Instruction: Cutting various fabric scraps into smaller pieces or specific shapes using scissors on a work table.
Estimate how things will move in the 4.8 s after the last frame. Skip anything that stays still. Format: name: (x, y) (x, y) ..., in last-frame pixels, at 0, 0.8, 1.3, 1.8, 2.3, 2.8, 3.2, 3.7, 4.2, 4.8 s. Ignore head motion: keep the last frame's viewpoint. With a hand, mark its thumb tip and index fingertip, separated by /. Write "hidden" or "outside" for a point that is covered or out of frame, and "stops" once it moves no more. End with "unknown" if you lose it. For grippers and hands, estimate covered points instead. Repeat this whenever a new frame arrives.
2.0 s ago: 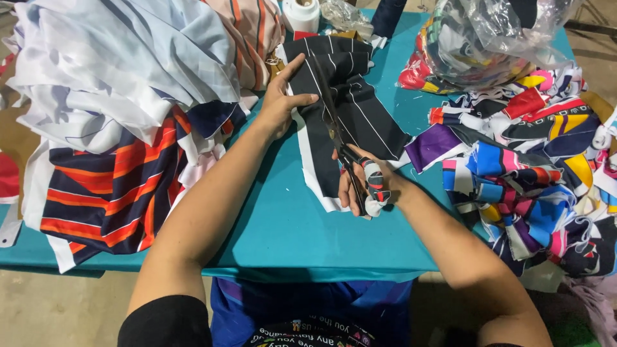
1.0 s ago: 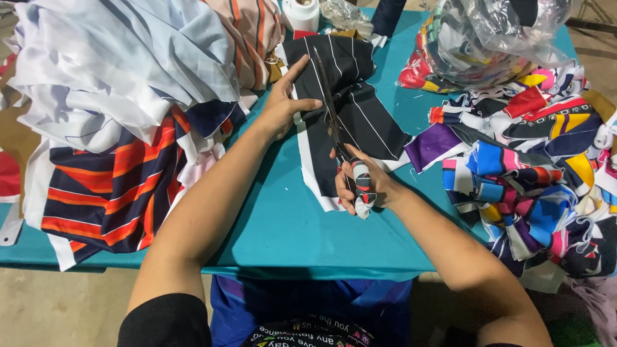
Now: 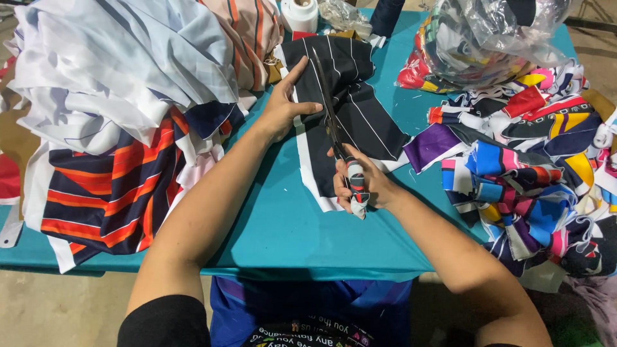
left hand: (321, 108)/(307, 58) (317, 85)/(312, 59) (311, 98)/(305, 55) (315, 102)/(305, 56) (315, 104)/(305, 56) (317, 104)/(303, 54) (312, 91)/(303, 52) (317, 102)/(303, 54) (318, 104)/(306, 55) (312, 95)/(303, 58)
right hand: (340, 168)/(331, 160) (346, 151)/(329, 154) (345, 172)/(328, 158) (339, 164)/(329, 159) (339, 176)/(329, 157) (328, 162)/(322, 150) (334, 162)/(328, 146) (336, 159)/(325, 153) stops

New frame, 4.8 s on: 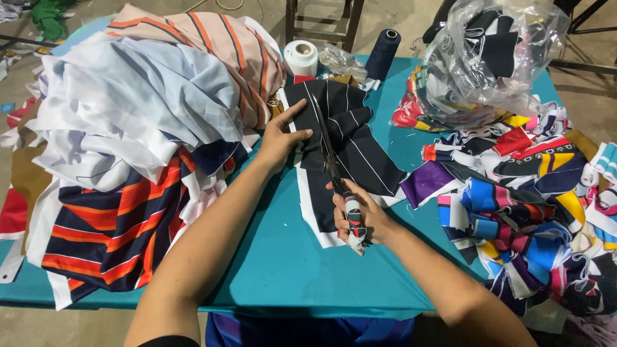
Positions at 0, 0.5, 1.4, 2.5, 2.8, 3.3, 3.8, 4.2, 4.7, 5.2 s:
large scissors with cloth-wrapped handle: (334, 172) (334, 168) (334, 167) (393, 147) (374, 114) (403, 106) (371, 117) (391, 111) (378, 119) (380, 117)
black pinstriped fabric with white border: (343, 152) (343, 150) (343, 150) (340, 147) (336, 148) (339, 148) (351, 161) (356, 156) (356, 159) (350, 160)
left hand: (312, 133)/(304, 99) (316, 135)/(307, 96) (319, 139)/(310, 97) (303, 121)/(308, 103) (308, 124)/(310, 101) (306, 122)/(301, 96) (374, 197)/(363, 201) (328, 140)/(315, 136) (330, 150)/(321, 141) (329, 135)/(315, 100)
right hand: (334, 194)/(325, 185) (336, 193)/(327, 185) (332, 193)/(326, 179) (395, 210)/(398, 162) (363, 163)/(378, 127) (384, 149)/(410, 123) (357, 153)/(380, 120) (372, 148)/(396, 125) (362, 153)/(384, 125) (361, 153)/(390, 123)

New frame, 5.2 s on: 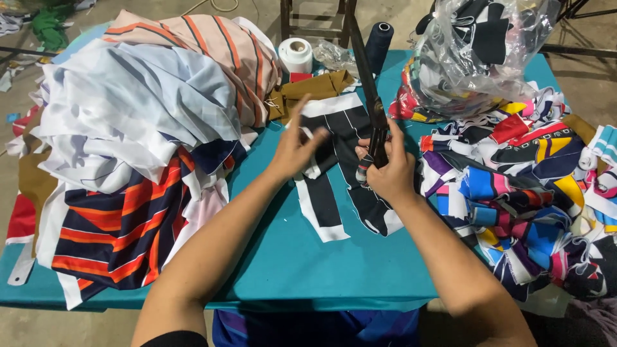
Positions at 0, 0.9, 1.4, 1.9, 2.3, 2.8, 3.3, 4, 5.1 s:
large scissors with cloth-wrapped handle: (376, 112) (365, 125) (350, 122) (353, 128) (352, 130) (350, 148) (348, 148) (351, 145) (353, 210)
black pinstriped fabric with white border: (347, 156) (337, 158) (345, 159) (335, 162) (335, 161) (336, 162) (330, 161) (335, 162) (343, 166)
left hand: (326, 132)/(310, 97) (304, 129)/(321, 129) (311, 144)/(321, 143) (301, 147)/(312, 146) (310, 152)/(322, 144) (299, 139)/(312, 133) (295, 145)/(314, 133) (301, 146)/(316, 141) (299, 141)/(297, 116)
right hand: (358, 148)/(386, 117) (354, 165)/(357, 135) (334, 170)/(359, 131) (340, 168)/(361, 134) (336, 168)/(359, 135) (336, 185)/(345, 154) (351, 163)/(336, 149) (347, 175)/(337, 148) (375, 229)/(356, 215)

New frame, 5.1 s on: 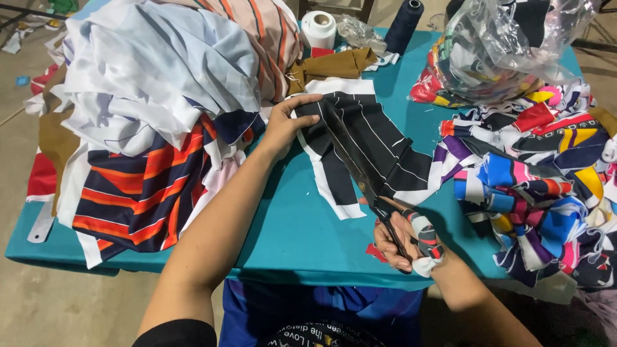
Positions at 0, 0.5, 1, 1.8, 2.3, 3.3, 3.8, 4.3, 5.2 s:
large scissors with cloth-wrapped handle: (369, 191) (353, 186) (334, 158) (332, 154) stops
black pinstriped fabric with white border: (362, 147) (360, 146) (352, 140) stops
left hand: (319, 118)/(319, 93) (321, 129)/(313, 87) (314, 123)/(297, 75) (312, 124)/(289, 75) (314, 124)/(289, 76) (318, 126)/(293, 78) stops
right hand: (391, 210)/(372, 196) (368, 203)/(350, 198) (339, 180)/(328, 162) (361, 185)/(319, 163) (345, 176)/(322, 163) (342, 173)/(323, 159) (340, 176)/(324, 161) (341, 177)/(326, 159) (340, 171)/(322, 161)

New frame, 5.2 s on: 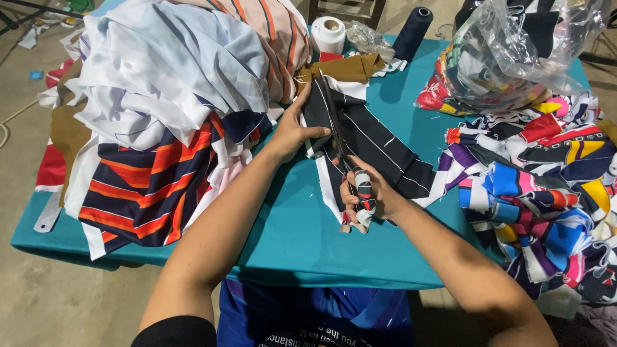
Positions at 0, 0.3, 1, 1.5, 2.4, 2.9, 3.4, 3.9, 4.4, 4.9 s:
left hand: (330, 134)/(308, 82) (327, 124)/(309, 80) (326, 120)/(307, 73) (325, 119)/(301, 74) (326, 115)/(306, 75) (301, 85)/(304, 92) (306, 92)/(314, 105) (290, 84)/(297, 87) (291, 99)/(293, 94) (296, 101)/(294, 100)
right hand: (349, 174)/(331, 164) (348, 180)/(338, 159) (348, 179)/(333, 159) (351, 182)/(333, 162) (345, 183)/(334, 160) (345, 192)/(333, 160) (348, 192)/(331, 163) (342, 189)/(328, 166) (347, 187)/(328, 168) (339, 186)/(324, 168)

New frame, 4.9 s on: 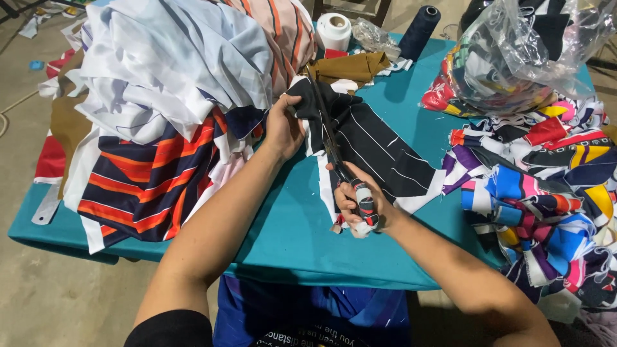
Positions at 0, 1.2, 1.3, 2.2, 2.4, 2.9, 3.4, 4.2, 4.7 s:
left hand: (300, 98)/(297, 98) (314, 112)/(315, 106) (314, 109)/(314, 105) (310, 86)/(315, 92) (309, 89)/(313, 94) (316, 94)/(318, 96) (318, 95)/(320, 97) (311, 93)/(310, 94) (323, 98)/(310, 103)

